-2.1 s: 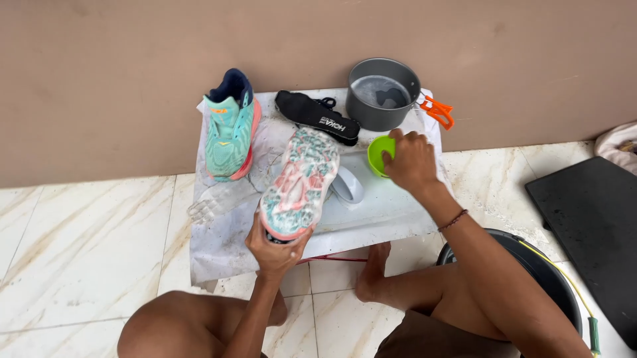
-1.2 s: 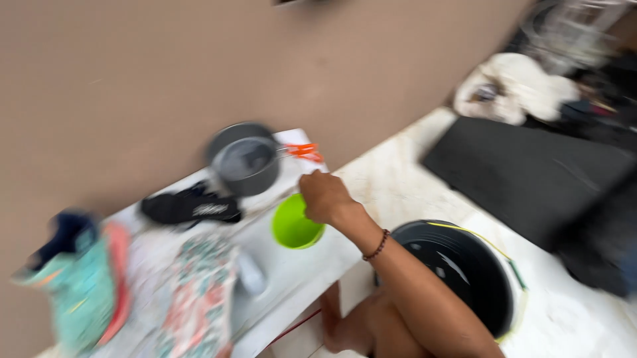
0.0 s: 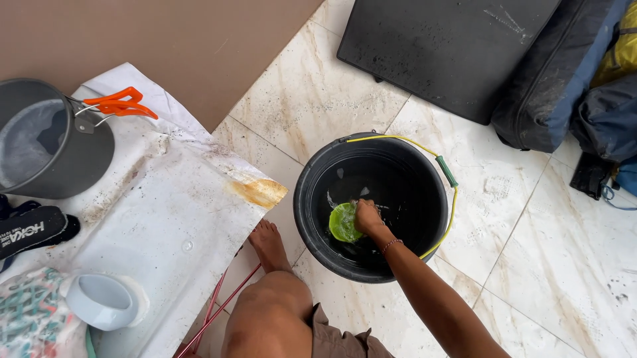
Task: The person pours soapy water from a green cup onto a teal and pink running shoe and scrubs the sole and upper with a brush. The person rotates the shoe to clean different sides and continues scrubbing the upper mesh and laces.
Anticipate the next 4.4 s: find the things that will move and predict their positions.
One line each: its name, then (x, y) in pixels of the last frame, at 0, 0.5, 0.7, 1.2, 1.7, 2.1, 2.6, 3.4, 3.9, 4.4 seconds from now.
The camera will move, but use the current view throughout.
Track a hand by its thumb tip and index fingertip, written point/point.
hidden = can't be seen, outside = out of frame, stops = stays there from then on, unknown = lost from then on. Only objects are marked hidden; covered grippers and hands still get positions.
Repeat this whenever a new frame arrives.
green plastic cup: (346, 223) (345, 215) (333, 191) (126, 256) (37, 337) (12, 353) (21, 351) (8, 323) outside outside
right hand: (361, 219)/(355, 208) (355, 209)/(344, 188) (344, 185)/(327, 162) (123, 247)/(88, 234) (27, 312)/outside outside outside outside outside outside

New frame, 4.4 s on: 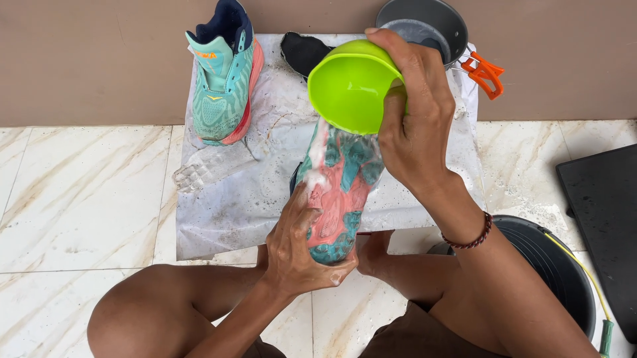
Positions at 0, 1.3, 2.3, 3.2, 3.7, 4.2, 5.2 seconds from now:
teal and pink running shoe: (336, 187) (318, 161) (283, 172) (309, 174) (304, 173) (299, 172) (291, 188)
green plastic cup: (355, 87) (425, 98) (382, 146) (523, 275) (457, 268) (462, 270) (408, 159)
left hand: (348, 241)/(318, 212) (296, 226)/(286, 186) (284, 202)/(294, 148) (296, 211)/(300, 163) unknown
right hand: (407, 93)/(378, 37) (430, 107)/(442, 82) (397, 136)/(396, 124) (546, 274)/(536, 264) (476, 271)/(475, 264) (478, 276)/(484, 267) (428, 143)/(416, 129)

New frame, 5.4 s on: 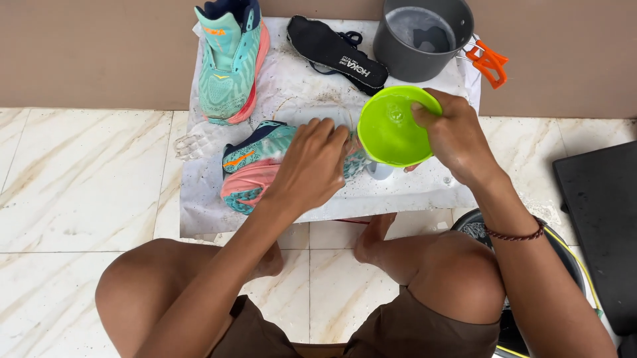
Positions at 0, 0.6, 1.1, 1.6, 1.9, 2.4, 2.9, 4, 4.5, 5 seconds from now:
teal and pink running shoe: (284, 167) (292, 168) (293, 165) (298, 163) (299, 163) (293, 167) (295, 166) (301, 166) (289, 176) (295, 185)
green plastic cup: (398, 126) (392, 100) (400, 108) (410, 114) (400, 120) (378, 121) (379, 121) (406, 107) stops
left hand: (339, 154)/(344, 147) (340, 145)/(342, 140) (317, 160)/(338, 140) (299, 161)/(329, 149) (320, 166)/(322, 165) (334, 171)/(329, 169) (327, 176)/(326, 170) (269, 154)/(229, 156) (276, 183)/(247, 132) (279, 201)/(228, 138)
right hand: (425, 105)/(413, 94) (414, 80)/(398, 71) (420, 85)/(407, 82) (427, 89)/(414, 80) (417, 96)/(406, 87) (398, 100)/(387, 85) (402, 108)/(390, 83) (429, 101)/(449, 94) (422, 104)/(442, 90) (333, 212)/(314, 161)

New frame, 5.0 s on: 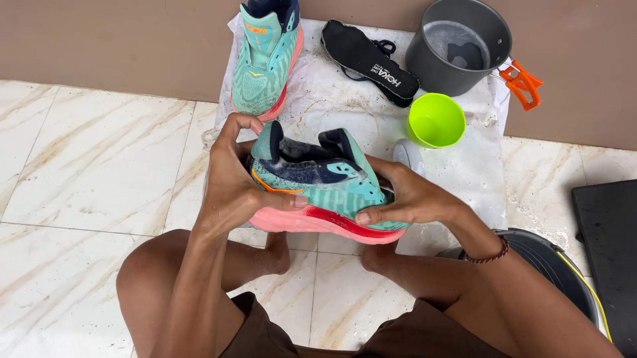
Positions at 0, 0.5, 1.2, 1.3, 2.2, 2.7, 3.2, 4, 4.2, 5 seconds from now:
teal and pink running shoe: (320, 189) (311, 192) (321, 185) (330, 191) (346, 199) (332, 200) (332, 208) (335, 204) (328, 201) (335, 213)
left hand: (304, 204)/(260, 137) (303, 188)/(268, 123) (321, 176)/(272, 122) (340, 176)/(282, 122) (371, 209)/(321, 150) (341, 225)/(312, 146) (348, 224)/(310, 151) (353, 222)/(321, 149) (340, 220)/(305, 143) (353, 234)/(325, 158)
right hand: (356, 220)/(339, 166) (336, 205)/(363, 218) (334, 168)/(351, 169) (345, 151)/(353, 163) (385, 139)/(349, 157) (381, 141)/(356, 138) (394, 154)/(360, 142) (386, 150)/(372, 143) (387, 140)/(372, 143) (405, 127)/(392, 140)

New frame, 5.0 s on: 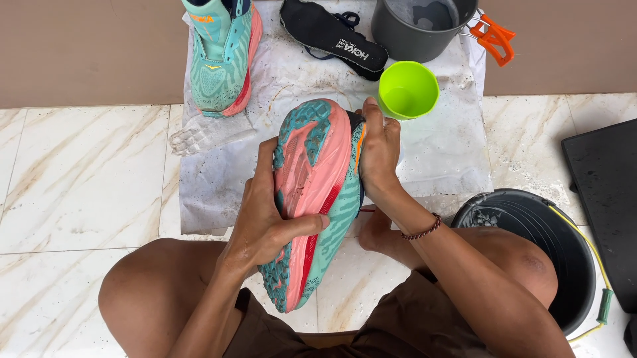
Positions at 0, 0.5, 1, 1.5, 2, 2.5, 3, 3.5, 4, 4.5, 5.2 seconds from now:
teal and pink running shoe: (312, 199) (306, 184) (300, 183) (304, 182) (289, 163) (293, 167) (296, 172) (306, 179) (305, 183) (277, 182) (290, 182)
left hand: (327, 218)/(291, 145) (314, 214)/(272, 128) (318, 195)/(271, 126) (315, 190)/(273, 126) (315, 174)/(240, 128) (318, 178)/(248, 128) (307, 183)/(257, 114) (316, 186)/(278, 116) (313, 190)/(282, 125) (261, 157)/(240, 133) (263, 148)/(298, 163)
right hand: (373, 100)/(364, 116) (363, 105)/(343, 106) (344, 136)/(350, 173) (334, 134)/(332, 144) (331, 148)/(327, 173) (334, 153)/(347, 191) (346, 112)/(319, 113) (359, 108)/(322, 119) (354, 119)/(346, 148) (335, 137)/(318, 118) (334, 155)/(337, 145)

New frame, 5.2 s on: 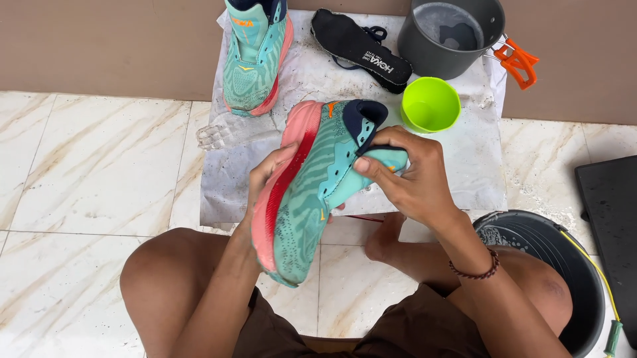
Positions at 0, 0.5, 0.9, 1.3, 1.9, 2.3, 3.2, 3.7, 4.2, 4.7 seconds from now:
teal and pink running shoe: (314, 184) (328, 187) (299, 173) (324, 179) (267, 155) (245, 154) (248, 163) (249, 165) (253, 165) (260, 164)
pale grey-blue scrub brush: hidden hidden (401, 148) (409, 139) (353, 111) (343, 111) stops
left hand: (291, 149)/(322, 167) (313, 167)/(324, 164) (317, 168)/(275, 142) (334, 171)/(293, 137) (267, 144)/(248, 116) (220, 145)/(218, 131) (241, 149)/(230, 130) (237, 171)/(235, 156) (243, 164)/(237, 145) (241, 148)/(233, 130)
right hand: (359, 161)/(362, 152) (385, 131)/(384, 127) (396, 151)/(414, 137) (406, 131)/(418, 139) (348, 107)/(356, 100) (311, 149)/(315, 113) (339, 173)/(351, 148) (414, 163)/(421, 146) (392, 174)/(387, 159) (286, 202)/(278, 186)

